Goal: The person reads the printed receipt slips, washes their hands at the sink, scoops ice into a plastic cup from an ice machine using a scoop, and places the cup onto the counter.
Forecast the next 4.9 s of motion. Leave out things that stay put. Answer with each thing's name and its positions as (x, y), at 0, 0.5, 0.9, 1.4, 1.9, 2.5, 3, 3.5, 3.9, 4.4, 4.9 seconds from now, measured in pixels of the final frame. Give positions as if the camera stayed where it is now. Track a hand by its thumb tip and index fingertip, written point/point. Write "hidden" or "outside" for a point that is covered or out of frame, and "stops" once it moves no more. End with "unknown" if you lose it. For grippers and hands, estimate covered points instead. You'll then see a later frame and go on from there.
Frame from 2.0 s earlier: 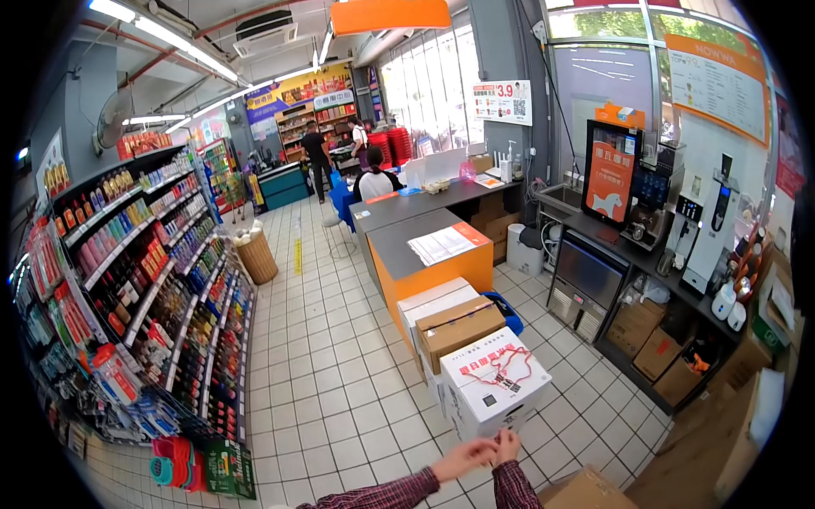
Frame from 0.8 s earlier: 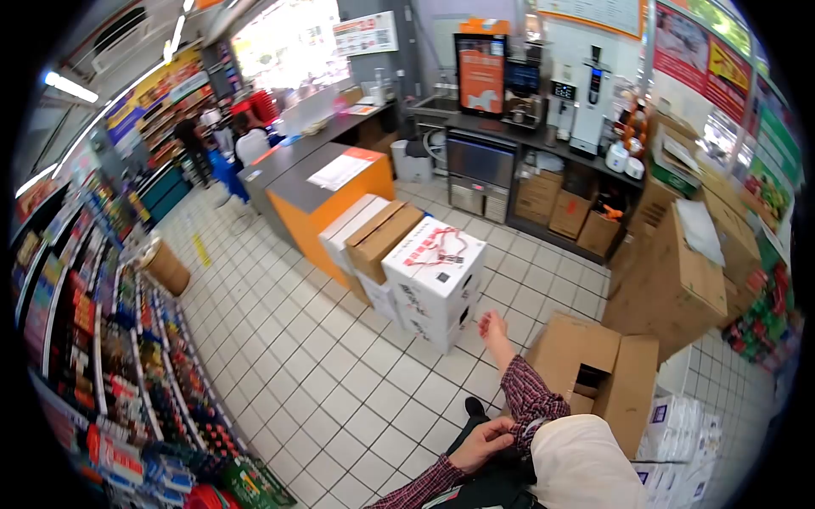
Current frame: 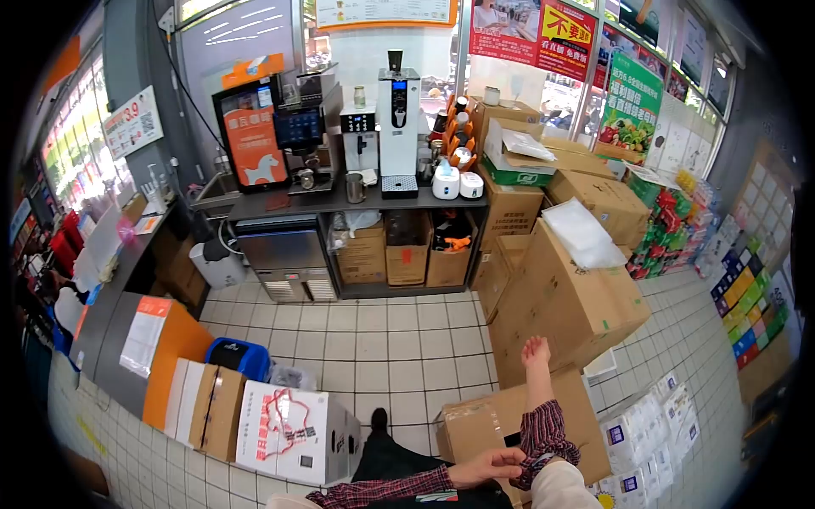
white printed receipt slip: hidden hidden (470, 180) (470, 180) (477, 174) (478, 167) (477, 167) (474, 168) (481, 213) (441, 192) (447, 193)
left hand: (518, 469)/(529, 463) (340, 214)/(340, 204) (391, 189)/(394, 190) (420, 162)/(419, 161) (443, 158)/(444, 159) (453, 157)/(454, 159) (454, 160)/(455, 162) (463, 186)/(464, 171) (468, 187)/(470, 172) (441, 184)/(441, 185) (444, 187)/(446, 190)
right hand: (544, 336)/(536, 335) (527, 227)/(520, 229) (488, 188)/(488, 193) (465, 176)/(468, 174) (479, 168)/(481, 164) (484, 157)/(488, 155) (482, 156)/(485, 154) (478, 160)/(479, 160) (485, 204)/(487, 204) (445, 176)/(447, 178) (452, 174)/(452, 177)

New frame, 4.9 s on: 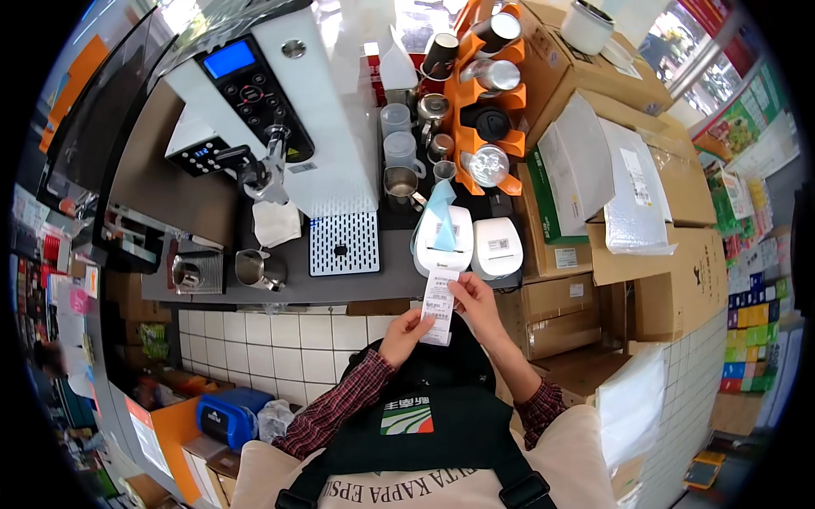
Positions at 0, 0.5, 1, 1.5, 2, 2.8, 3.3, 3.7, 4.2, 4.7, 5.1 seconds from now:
white printed receipt slip: (439, 305) (442, 299) (426, 320) (413, 319) (412, 320) (400, 311) (394, 324) (340, 329) (266, 364) (281, 349) (316, 361)
left hand: (430, 319)/(435, 316) (434, 326)/(437, 319) (426, 320)/(432, 321) (407, 321)/(415, 322) (408, 321)/(414, 322) (398, 310)/(403, 312) (392, 328)/(394, 322) (341, 354)/(350, 350) (273, 390)/(281, 382) (277, 381)/(272, 363) (300, 354)/(313, 336)
right hand: (452, 283)/(452, 286) (464, 264)/(459, 271) (441, 284)/(440, 281) (446, 237)/(457, 233) (447, 236)/(456, 235) (480, 267)/(476, 267) (396, 311)/(396, 312) (318, 308)/(321, 314) (244, 353)/(245, 347) (273, 350)/(275, 343) (308, 353)/(310, 346)

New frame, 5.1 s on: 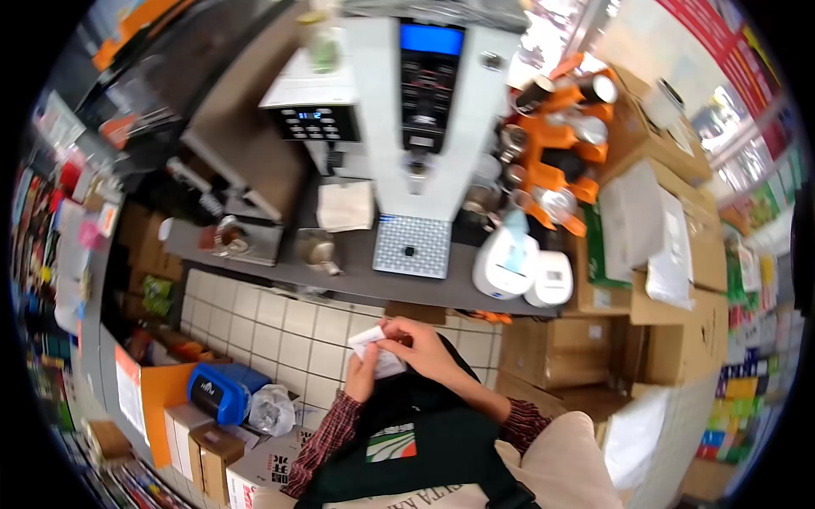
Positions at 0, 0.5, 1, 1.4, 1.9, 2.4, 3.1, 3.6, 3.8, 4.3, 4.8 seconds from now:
white printed receipt slip: (377, 352) (447, 305) (496, 240) (488, 281) (447, 293) (487, 244) (469, 260) (487, 252) (487, 252) (447, 357) (309, 422)
light blue label backing strip: (514, 238) (514, 238) (512, 249) (515, 258) (480, 265) (497, 293) (513, 290) (510, 311) (495, 357) (459, 306) (299, 396)
left hand: (371, 342)/(383, 327) (461, 309)/(463, 300) (513, 256)/(504, 250) (508, 295)/(506, 281) (448, 256)/(429, 241) (504, 255)/(495, 241) (480, 273)/(473, 259) (494, 264)/(487, 239) (495, 263)/(484, 239) (461, 371)/(452, 346) (297, 402)/(300, 395)
right hand: (386, 342)/(387, 336) (539, 270)/(540, 267) (502, 287)/(514, 275) (513, 300)/(519, 285) (542, 295)/(550, 284) (524, 308)/(535, 298) (524, 300)/(518, 303) (517, 316)/(519, 320) (530, 366)/(533, 366) (462, 310)/(459, 314) (299, 402)/(290, 387)

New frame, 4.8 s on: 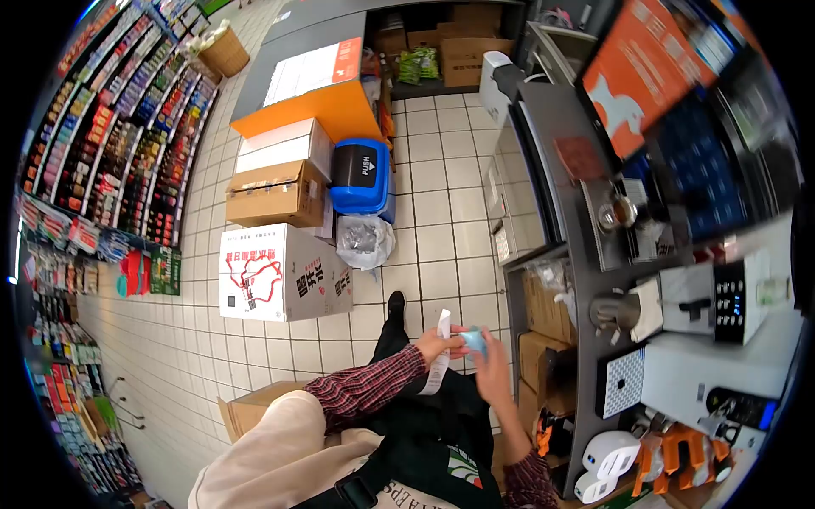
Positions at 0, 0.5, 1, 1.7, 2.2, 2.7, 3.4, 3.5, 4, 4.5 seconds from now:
white printed receipt slip: (441, 355) (303, 277) (311, 330) (343, 295) (317, 253) (279, 207) (284, 179) (289, 169) (353, 150) (409, 119)
light blue label backing strip: (474, 341) (390, 252) (355, 240) (360, 234) (363, 231) (363, 231) hidden hidden hidden hidden
left hand: (464, 339)/(466, 332) (310, 256)/(315, 256) (310, 306)/(314, 311) (345, 286)/(352, 293) (315, 241)/(324, 244) (270, 194)/(286, 188) (270, 155)/(292, 143) (277, 150)/(300, 139) (338, 118)/(364, 114) (375, 75)/(412, 75)
right hand: (477, 351)/(486, 332) (376, 250)/(381, 265) (358, 233)/(360, 230) (362, 247)/(363, 243) (366, 231)/(367, 225) (327, 204)/(326, 215) (317, 235)/(325, 253) (324, 231)/(331, 248) (369, 187)/(373, 191) (423, 149)/(423, 155)

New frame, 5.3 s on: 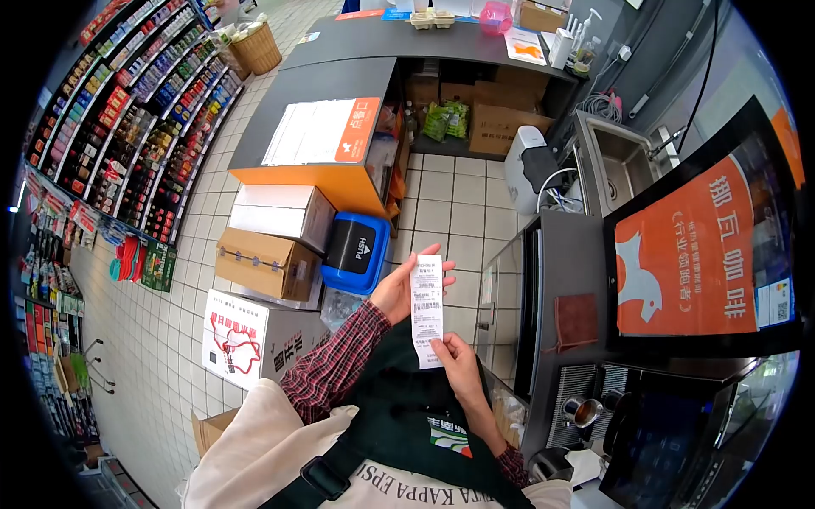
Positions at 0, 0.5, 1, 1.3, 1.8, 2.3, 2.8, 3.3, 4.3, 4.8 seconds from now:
white printed receipt slip: (428, 310) (448, 259) (437, 142) (419, 109) (381, 78) (368, 68) (364, 84) (361, 85) stops
left hand: (409, 251)/(440, 248) (442, 207)/(458, 203) (424, 105)/(437, 105) (401, 78)/(413, 79) (357, 61)/(364, 60) (345, 64)/(349, 68) (343, 83)/(342, 88) (340, 87)/(339, 90) (416, 25)/(407, 29) (389, 72)/(385, 77)
right hand: (435, 342)/(432, 345) (458, 290)/(454, 294) (450, 165)/(448, 170) (435, 126)/(434, 132) (399, 87)/(399, 91) (383, 65)/(386, 69) (379, 79)/(382, 81) (377, 80)/(381, 79) (345, 43)/(349, 52) (355, 108)/(358, 113)

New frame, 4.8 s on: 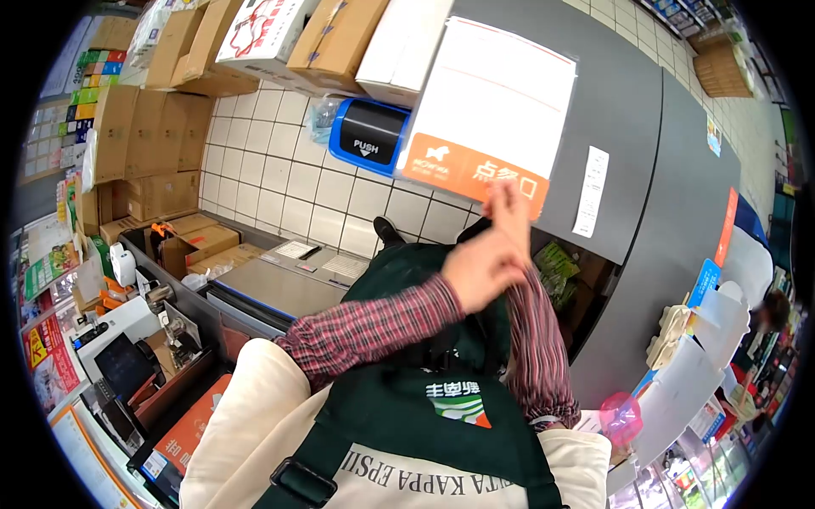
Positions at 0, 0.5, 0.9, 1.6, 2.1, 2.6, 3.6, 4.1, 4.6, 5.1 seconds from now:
left hand: (520, 276)/(512, 265) (204, 271)/(208, 264) (210, 303)/(216, 295) (166, 260)/(174, 256) (145, 229)/(150, 227) (173, 225)/(176, 234) (110, 207)/(113, 215) (122, 252)/(126, 257) (109, 246)/(113, 250) (167, 307)/(174, 312)
right hand: (495, 185)/(488, 187) (325, 285)/(329, 264) (236, 364)/(229, 361) (194, 166)/(196, 156) (118, 205)/(123, 212) (164, 141)/(170, 137) (133, 205)/(140, 208) (106, 255)/(117, 260) (148, 298)/(154, 294) (274, 386)/(287, 377)

